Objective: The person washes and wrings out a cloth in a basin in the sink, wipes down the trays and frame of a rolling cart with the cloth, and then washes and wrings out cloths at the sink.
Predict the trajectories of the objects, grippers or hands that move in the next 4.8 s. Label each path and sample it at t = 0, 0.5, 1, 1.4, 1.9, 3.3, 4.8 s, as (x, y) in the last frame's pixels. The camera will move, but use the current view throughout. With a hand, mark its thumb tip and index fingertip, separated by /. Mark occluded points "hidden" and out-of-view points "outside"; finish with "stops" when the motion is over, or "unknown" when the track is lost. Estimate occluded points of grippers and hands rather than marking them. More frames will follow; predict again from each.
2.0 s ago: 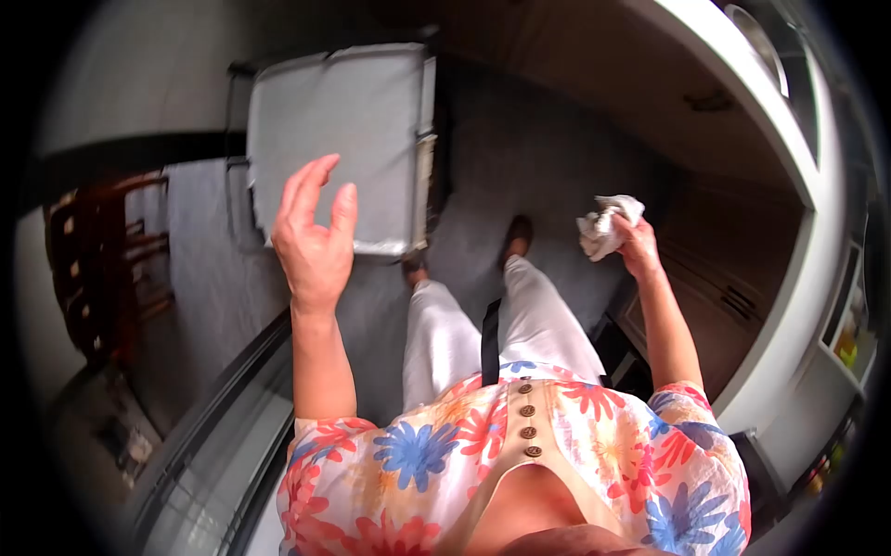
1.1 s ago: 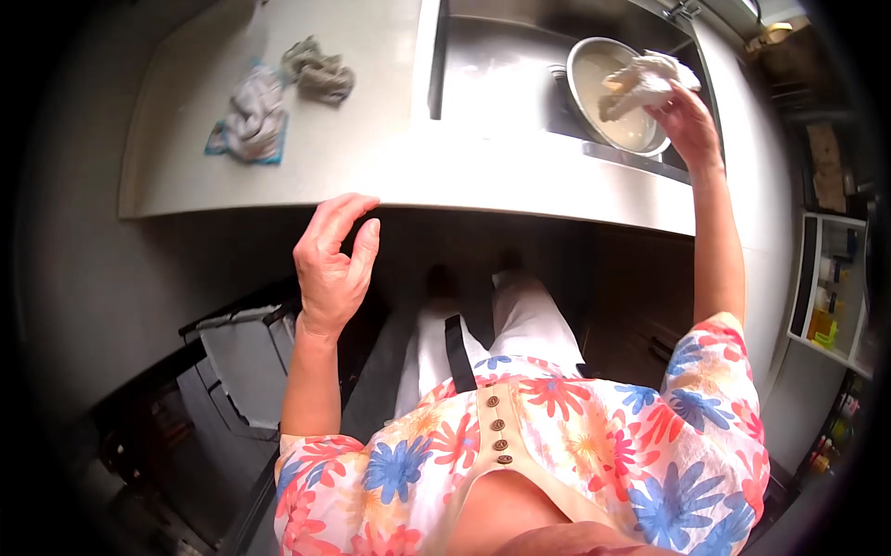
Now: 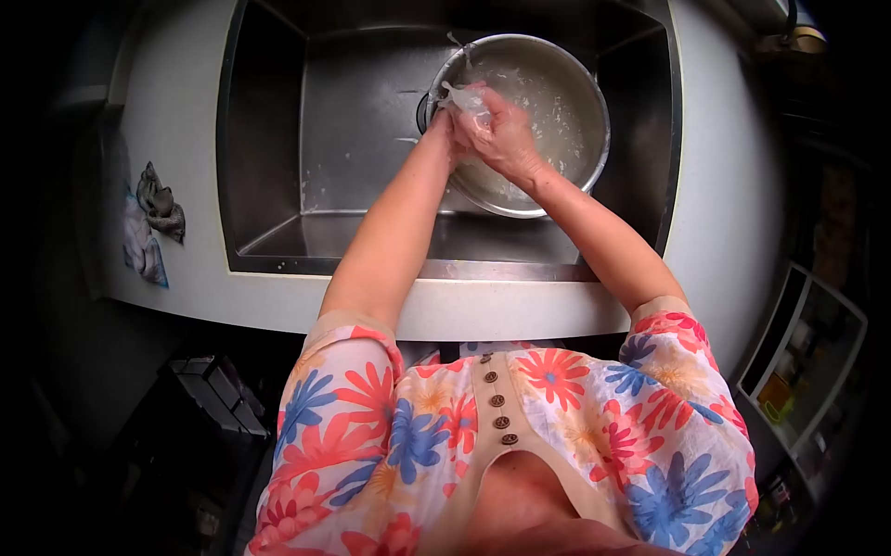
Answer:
white cloth: (466, 106) (507, 134) (495, 80) (516, 104) (500, 110) (482, 94) (512, 118)
left hand: (476, 88)/(488, 92) (484, 143)/(496, 130) (508, 84)/(509, 85) (493, 123)/(484, 115) (497, 93)/(502, 101) (471, 69)/(501, 77) (505, 102)/(525, 123)
right hand: (471, 112)/(467, 97) (522, 139)/(525, 123) (485, 85)/(493, 79) (529, 120)/(528, 104) (501, 77)/(511, 79) (472, 107)/(480, 96) (506, 129)/(512, 120)

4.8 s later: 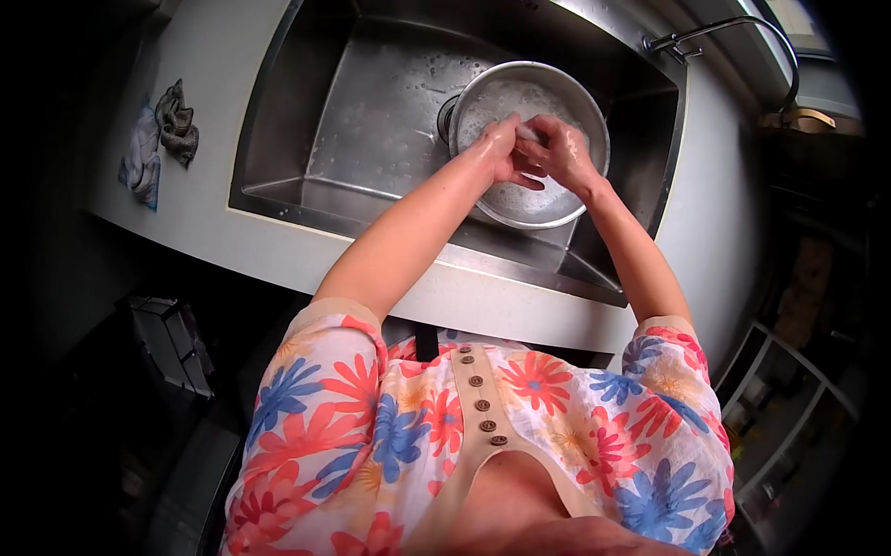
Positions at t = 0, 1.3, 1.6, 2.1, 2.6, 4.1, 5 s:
white cloth: (529, 135) (524, 125) (562, 123) (527, 128) (490, 116) (184, 357) (127, 360)
left hand: (527, 119)/(538, 143) (527, 152)/(518, 139) (571, 125)/(576, 147) (524, 140)/(518, 130) (504, 123)/(467, 113) (174, 366)/(153, 344) (185, 412)/(186, 406)
right hand: (524, 142)/(530, 136) (520, 76)/(518, 98) (604, 51)/(563, 57) (543, 59)/(536, 83) (508, 107)/(498, 118) (177, 328)/(180, 329) (123, 366)/(124, 352)

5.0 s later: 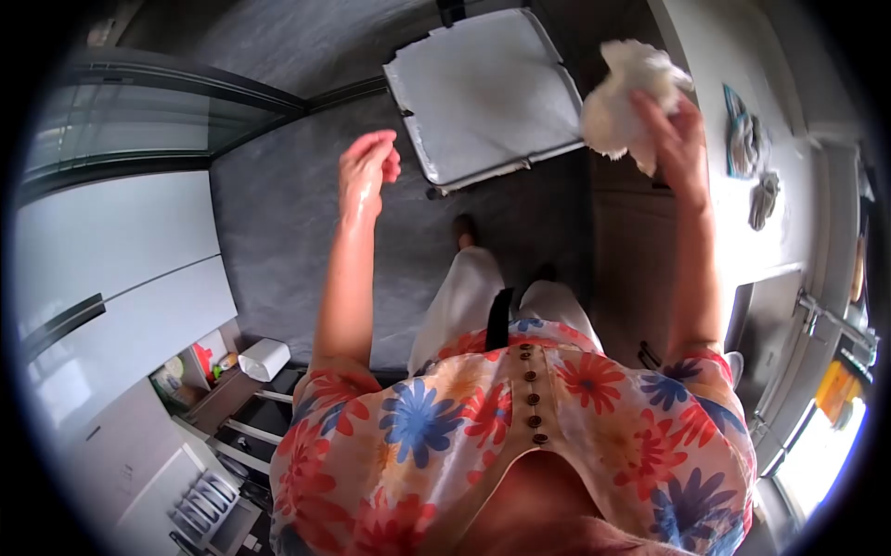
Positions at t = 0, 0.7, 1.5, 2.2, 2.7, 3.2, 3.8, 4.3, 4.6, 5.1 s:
white cloth: (629, 100) (440, 67) (459, 103) (506, 47) (457, 101) (453, 109) (550, 114) (526, 80) (524, 98) (517, 37)
black rolling cart with white top tray: (484, 97) (483, 96) (487, 99) (495, 105) (489, 109) (444, 133) (425, 144) (432, 130) stops
left hand: (390, 139)/(390, 132) (396, 82)/(392, 65) (399, 62)/(404, 67) (404, 64)/(406, 69) (410, 59)/(411, 52) (365, 72)/(362, 61) (355, 72)/(350, 61) (451, 56)/(453, 33) (471, 38)/(470, 14) (522, 26)/(519, 28)
right hand: (631, 95)/(626, 87) (414, 107)/(406, 74) (460, 149)/(429, 138) (502, 71)/(488, 47) (438, 132)/(414, 120) (465, 115)/(458, 100) (576, 89)/(559, 83) (540, 54)/(521, 55) (527, 115)/(520, 117) (515, 41)/(502, 43)

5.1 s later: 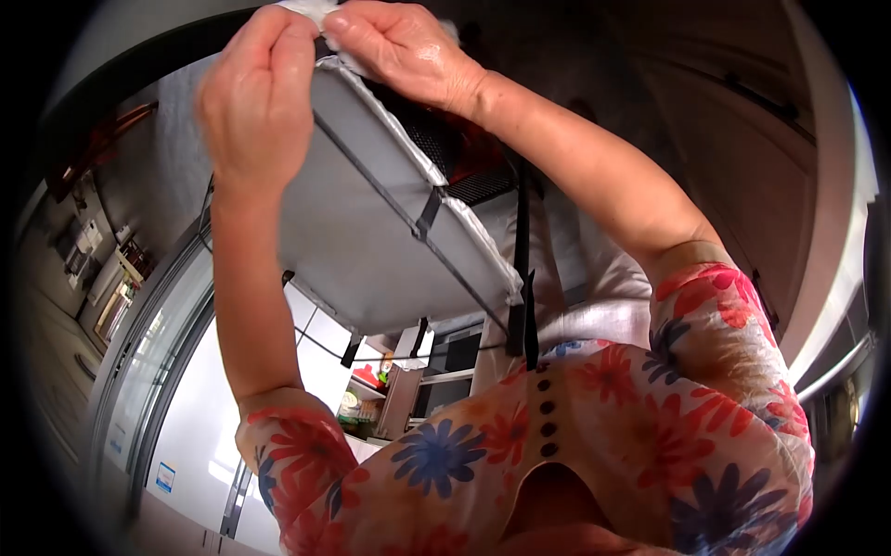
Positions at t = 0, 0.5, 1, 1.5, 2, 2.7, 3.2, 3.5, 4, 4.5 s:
white cloth: (327, 25) (363, 23) (485, 78) (497, 124) (606, 165) (615, 239) (615, 231) (597, 184) (615, 179) (630, 174)
black rolling cart with white top tray: (390, 208) (390, 204) (401, 195) (401, 195) (405, 215) (379, 98) hidden hidden hidden hidden
black mesh basket with red contents: hidden (496, 126) (496, 126) (496, 126) (517, 126) (528, 126) (540, 151) stops
left hand: (292, 29)/(299, 26) (290, 29)/(309, 24) (298, 1)/outside (294, 16)/(313, 13) (197, 42)/(215, 8) (263, 118)/(283, 92) unknown
right hand: (336, 27)/(333, 37) (383, 10)/(372, 21) (482, 115)/(479, 102) (497, 100)/(484, 103) (626, 147)/(607, 137) (637, 232)/(628, 226) (636, 229)/(626, 219) (645, 182)/(641, 167) (673, 228)/(661, 212) (681, 189)/(664, 172)

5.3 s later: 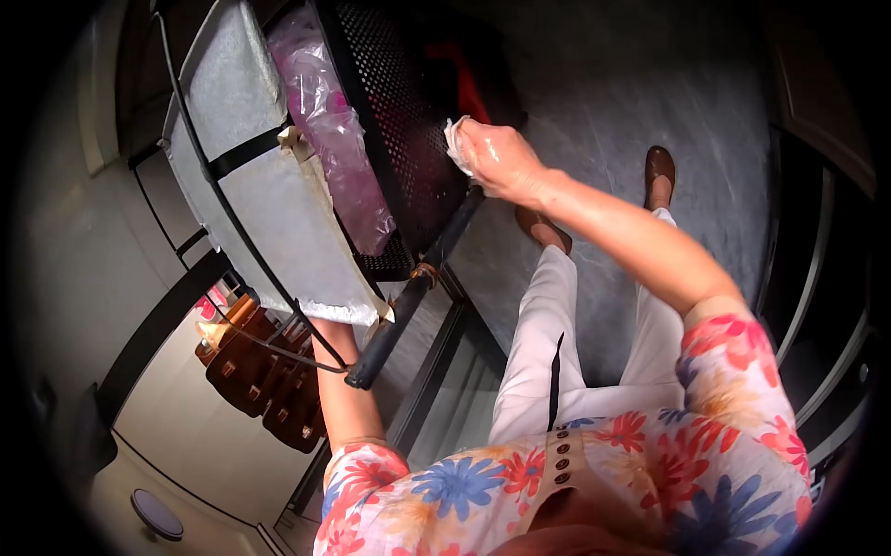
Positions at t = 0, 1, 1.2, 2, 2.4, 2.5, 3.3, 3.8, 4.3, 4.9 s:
white cloth: (461, 147) (454, 196) (499, 180) (506, 185) (507, 166) (521, 158) (573, 128) (477, 9) (475, 43) (454, 21)
black rolling cart with white top tray: hidden hidden hidden hidden hidden hidden (344, 168) (353, 139) (326, 115) (356, 113)
right hand: (459, 137)/(461, 137) (445, 213)/(449, 205) (491, 175)/(494, 170) (500, 189)/(501, 182) (516, 152)/(513, 150) (527, 137)/(521, 139) (588, 123)/(573, 117) outside (467, 10)/outside (457, 2)/outside

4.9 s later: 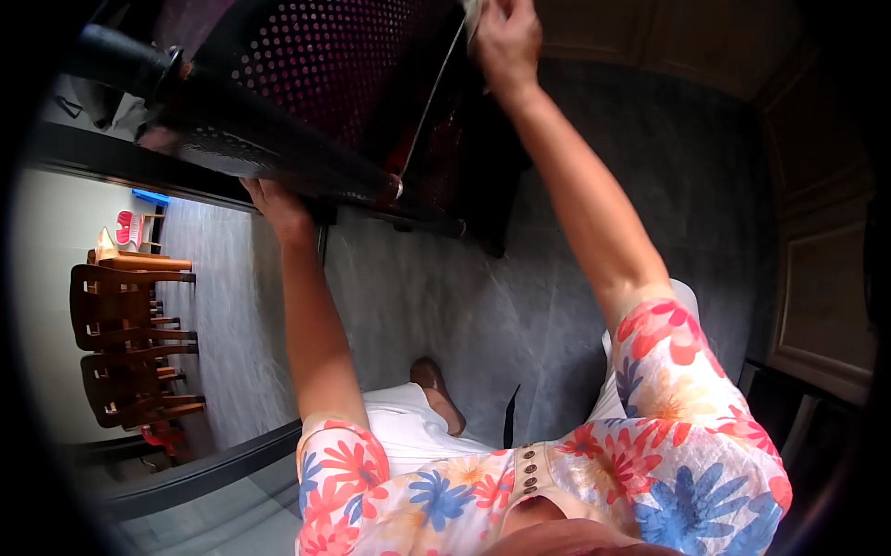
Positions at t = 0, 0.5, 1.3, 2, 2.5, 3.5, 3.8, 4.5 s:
white cloth: (473, 22) (500, 43) (495, 189) (542, 187) (564, 165) (525, 130) (537, 108) (531, 152)
black rolling cart with white top tray: (327, 104) (336, 113) (341, 119) (348, 122) (348, 122) (382, 130) (376, 113) (371, 113)
black mesh basket with red contents: (458, 151) (458, 151) (458, 151) (384, 268) (400, 216) (430, 197) stops
left hand: (269, 165)/(253, 146) (275, 166)/(266, 142) (290, 159)/(267, 142) (343, 331)/(341, 326) (321, 217)/(316, 206) (348, 163)/(348, 154) (344, 164)/(349, 156) (350, 158)/(355, 151)
right hand: (488, 0)/outside (502, 41)/(508, 40) (483, 140)/(485, 137) (561, 152)/(557, 156) (569, 147)/(565, 138) (526, 128)/(527, 127) (534, 61)/(535, 57) (535, 134)/(529, 132)

